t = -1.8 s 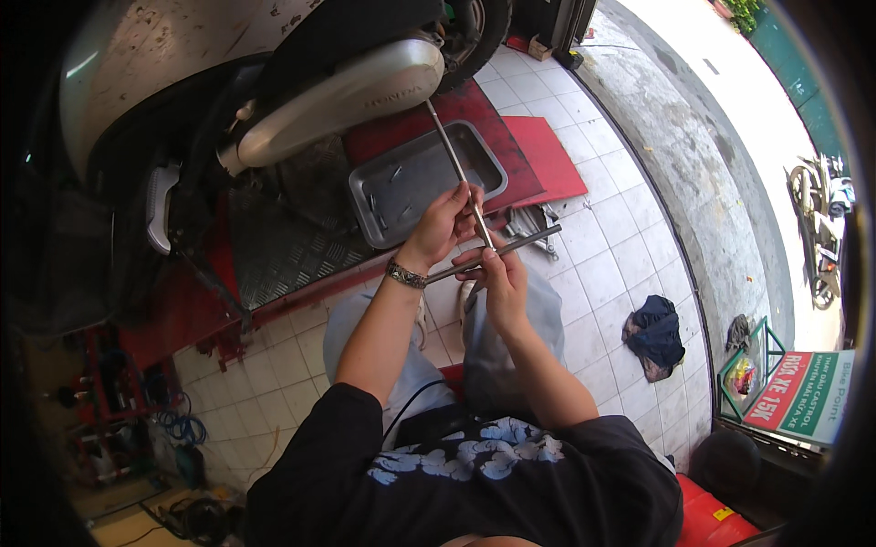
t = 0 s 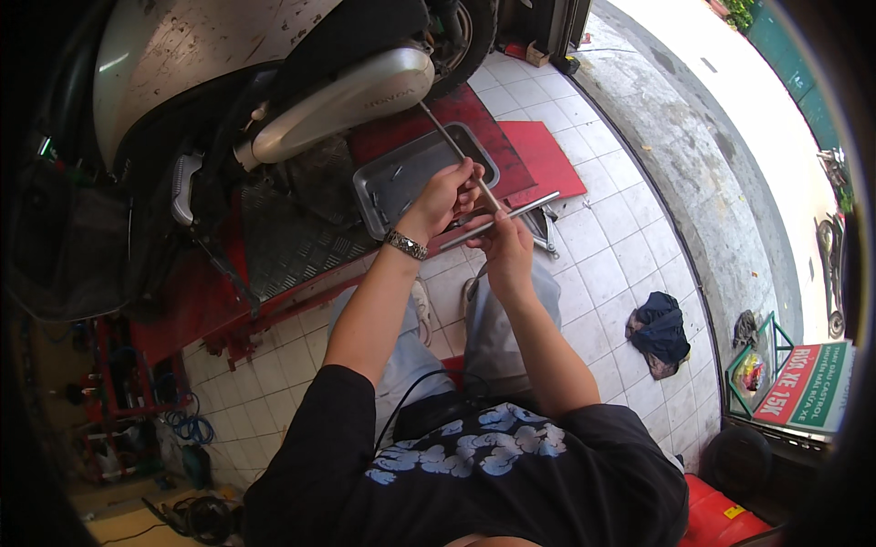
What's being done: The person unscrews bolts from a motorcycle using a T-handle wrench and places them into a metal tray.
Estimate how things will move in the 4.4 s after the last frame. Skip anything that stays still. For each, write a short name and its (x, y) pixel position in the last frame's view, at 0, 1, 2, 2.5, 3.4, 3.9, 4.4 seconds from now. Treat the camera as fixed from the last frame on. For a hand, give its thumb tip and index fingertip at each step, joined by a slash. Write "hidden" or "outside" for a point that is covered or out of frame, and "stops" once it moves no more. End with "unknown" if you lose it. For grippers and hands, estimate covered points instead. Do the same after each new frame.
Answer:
steel T-handle wrench: (472, 174) (468, 161) (458, 166) (468, 159) (478, 161) (476, 156) (477, 170)
left hand: (467, 158)/(478, 176) (462, 174)/(477, 198) (453, 174)/(475, 198) (483, 163)/(498, 181) (459, 137)/(497, 154) (453, 133)/(493, 146) (456, 143)/(491, 156)
right hand: (501, 210)/(480, 197) (517, 191)/(504, 216) (467, 212)/(468, 219) (494, 207)/(499, 188) (473, 273)/(448, 226) (521, 217)/(514, 177) (477, 269)/(468, 233)

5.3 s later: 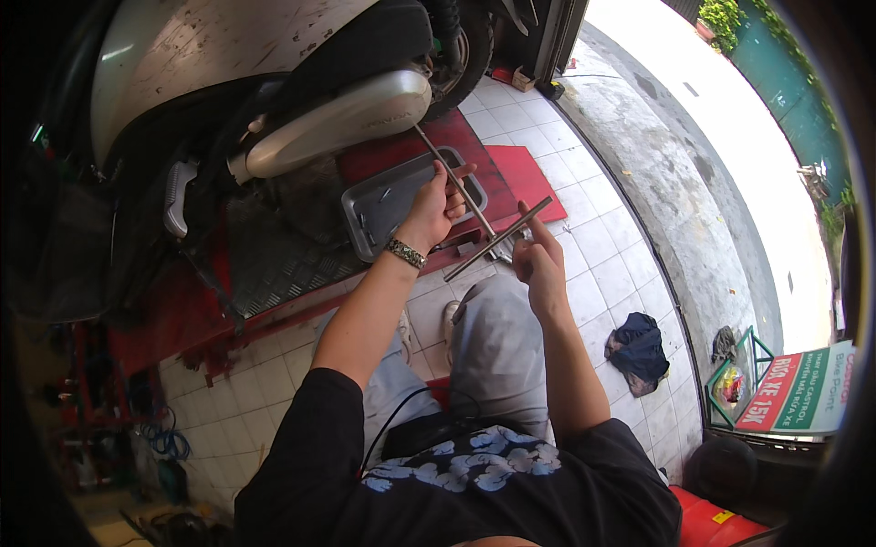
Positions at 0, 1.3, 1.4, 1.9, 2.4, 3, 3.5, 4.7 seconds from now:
steel T-handle wrench: (463, 191) (462, 196) (463, 198) (440, 194) (451, 214) (446, 209) (452, 205) (465, 195)
left hand: (438, 161)/(475, 170) (429, 156)/(467, 161) (437, 163)/(477, 172) (443, 184)/(462, 201) (455, 206)/(461, 230) (449, 201)/(453, 226) (451, 191)/(457, 217) (470, 195)/(491, 215)
right hand: (523, 252)/(515, 207) (504, 239)/(475, 262) (501, 238)/(480, 256) (444, 274)/(450, 243) (487, 257)/(501, 239) (459, 270)/(464, 249) (492, 256)/(518, 243) (490, 270)/(477, 254)

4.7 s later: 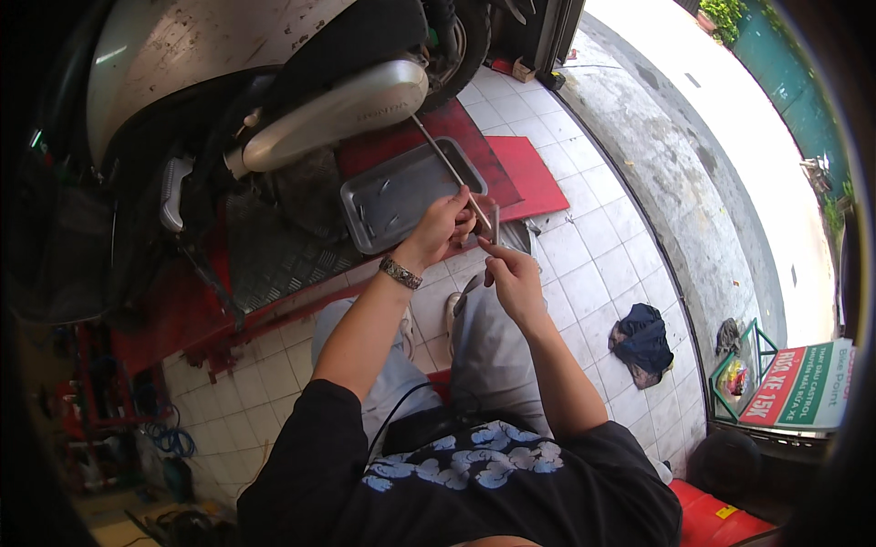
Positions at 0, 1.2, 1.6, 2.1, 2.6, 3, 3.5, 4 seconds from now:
steel T-handle wrench: (461, 185) (456, 191) (451, 194) (447, 193) (452, 193) (455, 195) (448, 199) (458, 194)
left hand: (466, 184)/(489, 204) (448, 174)/(475, 194) (441, 170)/(468, 188) (436, 170)/(464, 187) (436, 168)/(462, 183) (437, 164)/(462, 180) (432, 164)/(456, 180) (437, 162)/(461, 175)
right hand: (489, 260)/(476, 243) (468, 289)/(457, 243) (469, 289)/(457, 230) (470, 284)/(461, 227) (492, 267)/(498, 215) (479, 283)/(482, 238) (478, 299)/(465, 254) (497, 237)/(477, 243)

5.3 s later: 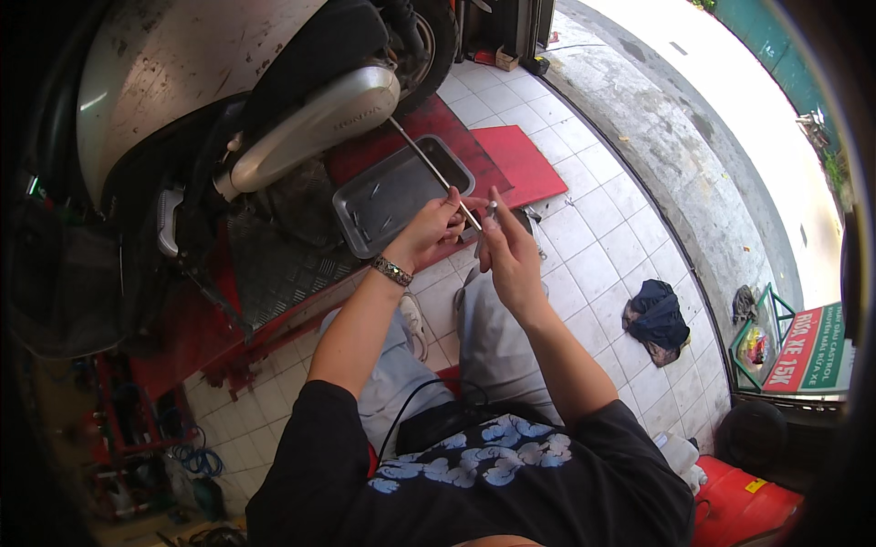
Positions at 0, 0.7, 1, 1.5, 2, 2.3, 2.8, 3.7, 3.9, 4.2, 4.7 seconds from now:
steel T-handle wrench: (448, 187) (448, 179) (442, 179) (444, 183) (443, 184) (443, 186) (432, 189) (402, 227) (404, 237) (401, 234) (388, 239)
small metal bolt: hidden hidden hidden hidden hidden hidden hidden hidden (401, 124) (400, 123) (402, 199)
left hand: (457, 185)/(483, 206) (438, 168)/(478, 184) (429, 167)/(471, 178) (429, 168)/(467, 177) (425, 168)/(463, 175) (427, 170)/(462, 174) (419, 170)/(455, 176) (398, 215)/(408, 240) (398, 220)/(410, 243) (395, 218)/(408, 240) (381, 224)/(395, 246)
right hand: (480, 229)/(478, 203) (470, 288)/(449, 243) (499, 246)/(486, 198) (489, 254)/(478, 207) (486, 256)/(478, 213) (479, 268)/(463, 242) (461, 264)/(463, 234) (409, 123)/(404, 132) (400, 109)/(392, 115) (403, 122)/(405, 124) (403, 199)/(411, 195)

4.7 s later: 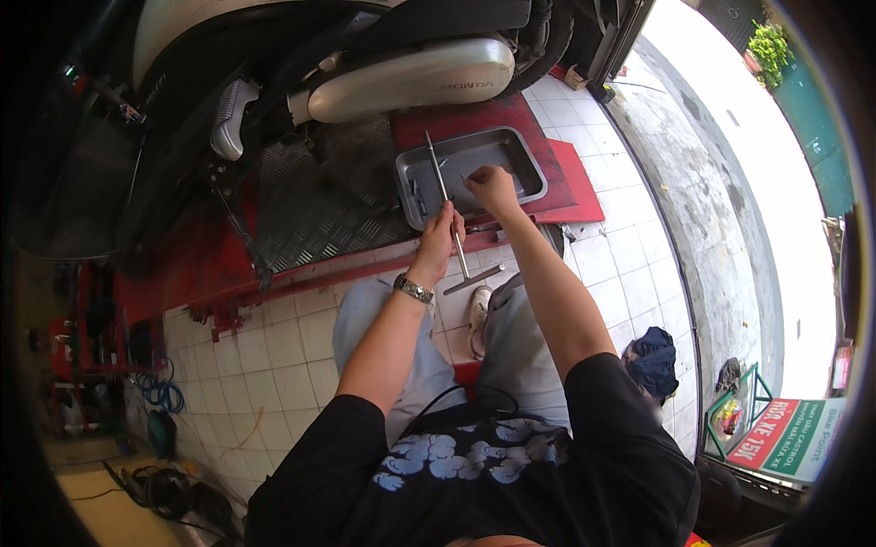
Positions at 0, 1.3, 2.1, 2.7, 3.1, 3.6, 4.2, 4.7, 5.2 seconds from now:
steel T-handle wrench: (450, 219) (443, 210) (448, 202) (453, 195) (453, 198) (453, 199) (455, 202) (453, 197) (456, 195)
left hand: (447, 201)/(455, 227) (437, 191)/(448, 221) (442, 179)/(453, 208) (446, 171)/(462, 202) (443, 165)/(458, 196) (445, 167)/(458, 198) (444, 167)/(457, 197) (441, 171)/(459, 200) (453, 177)/(466, 203)
right hand: (468, 183)/(475, 181) (444, 269)/(457, 218) (456, 248)/(460, 208) (480, 235)/(462, 231) (470, 230)/(449, 226) (469, 233)/(449, 229) (472, 232)/(449, 229) (460, 229)/(440, 224) (472, 224)/(456, 227)

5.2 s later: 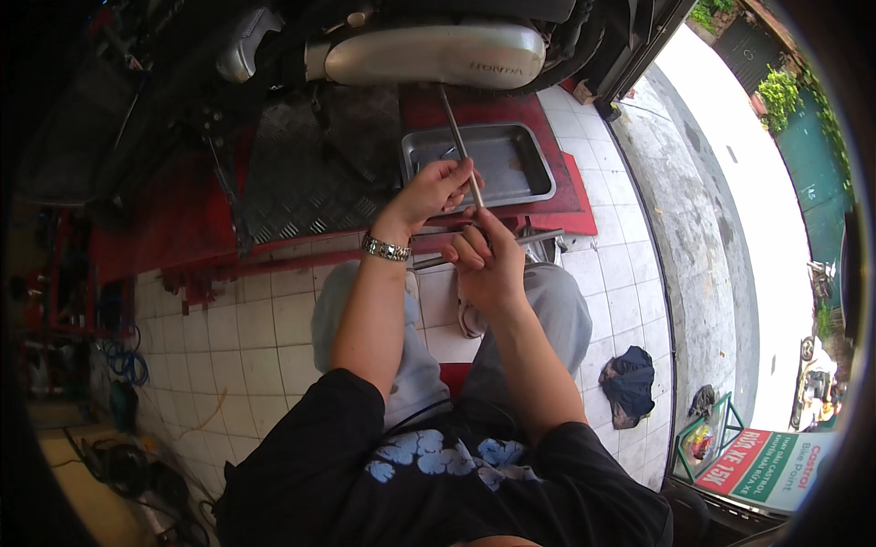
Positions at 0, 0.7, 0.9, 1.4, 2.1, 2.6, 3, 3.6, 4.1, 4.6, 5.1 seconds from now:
left hand: (470, 159)/(478, 190) (464, 163)/(474, 193) (469, 179)/(472, 208) (490, 179)/(499, 205) (471, 157)/(493, 194) (475, 153)/(504, 189) (469, 151)/(498, 183) (454, 144)/(484, 174) (460, 143)/(490, 171) (459, 170)/(485, 200) (469, 167)/(495, 195)
right hand: (486, 210)/(469, 211) (452, 223)/(460, 227) (458, 225)/(468, 219) (469, 273)/(510, 222) (523, 255)/(527, 195) (500, 282)/(498, 243) (462, 304)/(456, 251) (476, 308)/(462, 255) (504, 278)/(516, 230) (474, 231)/(485, 209) (490, 280)/(504, 236)

